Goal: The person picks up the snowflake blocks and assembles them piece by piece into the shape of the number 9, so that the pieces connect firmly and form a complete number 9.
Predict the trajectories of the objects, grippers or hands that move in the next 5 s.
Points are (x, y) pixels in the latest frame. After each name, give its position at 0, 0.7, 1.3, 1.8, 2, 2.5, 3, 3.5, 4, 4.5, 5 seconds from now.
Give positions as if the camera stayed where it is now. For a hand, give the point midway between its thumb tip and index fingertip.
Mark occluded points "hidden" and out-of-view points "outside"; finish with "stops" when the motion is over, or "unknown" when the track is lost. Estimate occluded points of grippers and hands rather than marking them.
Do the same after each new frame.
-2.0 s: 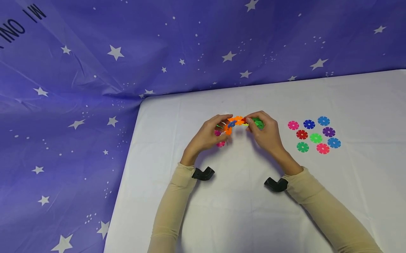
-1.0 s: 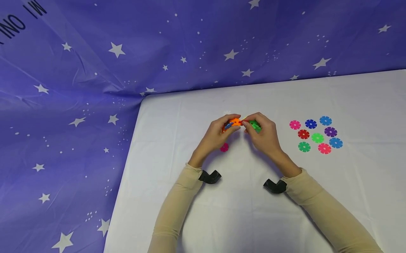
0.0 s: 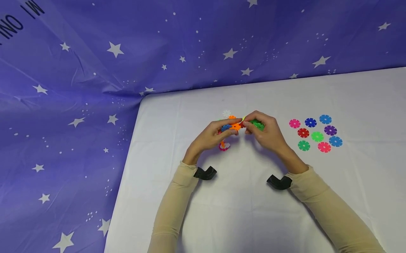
multicolored snowflake block chain: (237, 126) (240, 118) (241, 116) (240, 116) (240, 116) (239, 116) (238, 117) (237, 126) (237, 128) (236, 125) (235, 125)
right hand: (243, 124) (249, 116) (254, 113) (254, 112) (254, 112) (253, 113) (253, 115) (246, 121) (244, 124) (247, 117) (247, 119)

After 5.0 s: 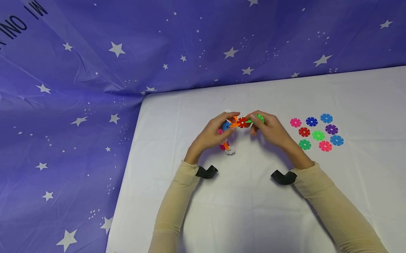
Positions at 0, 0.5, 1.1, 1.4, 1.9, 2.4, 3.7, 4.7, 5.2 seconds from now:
multicolored snowflake block chain: (235, 124) (235, 130) (231, 126) (232, 126) (232, 125) (228, 121) (223, 123) (232, 129) (233, 132)
yellow snowflake block: (246, 118) (246, 118) (246, 118) (246, 118) (246, 118) (246, 118) (246, 118) (259, 129) (259, 132)
left hand: (238, 122) (242, 127) (236, 122) (236, 122) (238, 122) (234, 117) (232, 121) (244, 124) (244, 130)
right hand: (247, 118) (246, 123) (247, 118) (245, 118) (244, 121) (250, 112) (250, 118) (258, 126) (257, 130)

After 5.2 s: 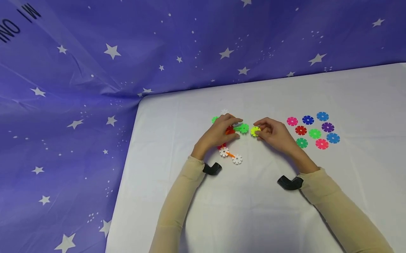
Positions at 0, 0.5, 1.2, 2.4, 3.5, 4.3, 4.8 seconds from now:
yellow snowflake block: (256, 131) (253, 130) (246, 132) (248, 138) (248, 138) (249, 139) (248, 134)
right hand: (254, 130) (254, 130) (248, 126) (253, 131) (250, 133) (249, 139) (251, 133)

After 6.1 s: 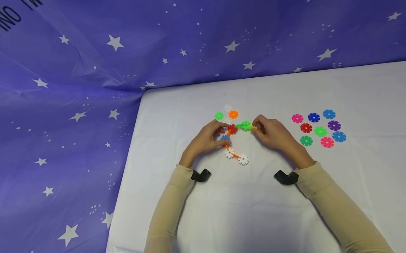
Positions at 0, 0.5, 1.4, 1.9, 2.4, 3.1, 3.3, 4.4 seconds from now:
multicolored snowflake block chain: (229, 136) (228, 136) (232, 135) (230, 137) (229, 142) (216, 153) (216, 154) (210, 149)
yellow snowflake block: (252, 127) (252, 127) (255, 126) (253, 128) (249, 132) (235, 141) (235, 142) (225, 133)
pink snowflake block: (223, 142) (222, 141) (214, 139) (217, 131) (222, 122) (225, 124) stops
white snowflake block: (228, 122) (228, 122) (228, 122) (228, 122) (228, 122) (228, 122) (228, 122) (236, 126)
left hand: (229, 135) (227, 141) (214, 140) (217, 131) (220, 118) (222, 128) (224, 139) (223, 135)
right hand: (253, 128) (253, 129) (257, 127) (253, 128) (249, 133) (237, 139) (236, 129) (235, 126)

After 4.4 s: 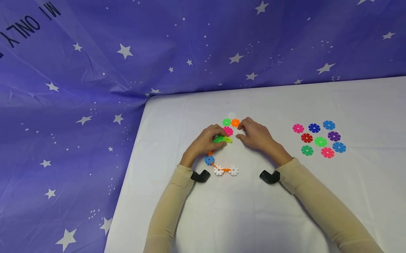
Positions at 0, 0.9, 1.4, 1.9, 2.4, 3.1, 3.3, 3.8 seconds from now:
yellow snowflake block: (228, 140) (228, 139) (228, 139) (227, 139) (226, 139) (220, 138) stops
pink snowflake block: (228, 131) (228, 131) (228, 131) (228, 131) (228, 131) (232, 131) (236, 134) (231, 141)
white snowflake block: (240, 132) (236, 140) (235, 139) (234, 140) (232, 139) (225, 137) stops
right hand: (238, 133) (235, 138) (234, 141) (232, 141) (232, 140) (233, 132) (239, 134) (234, 141)

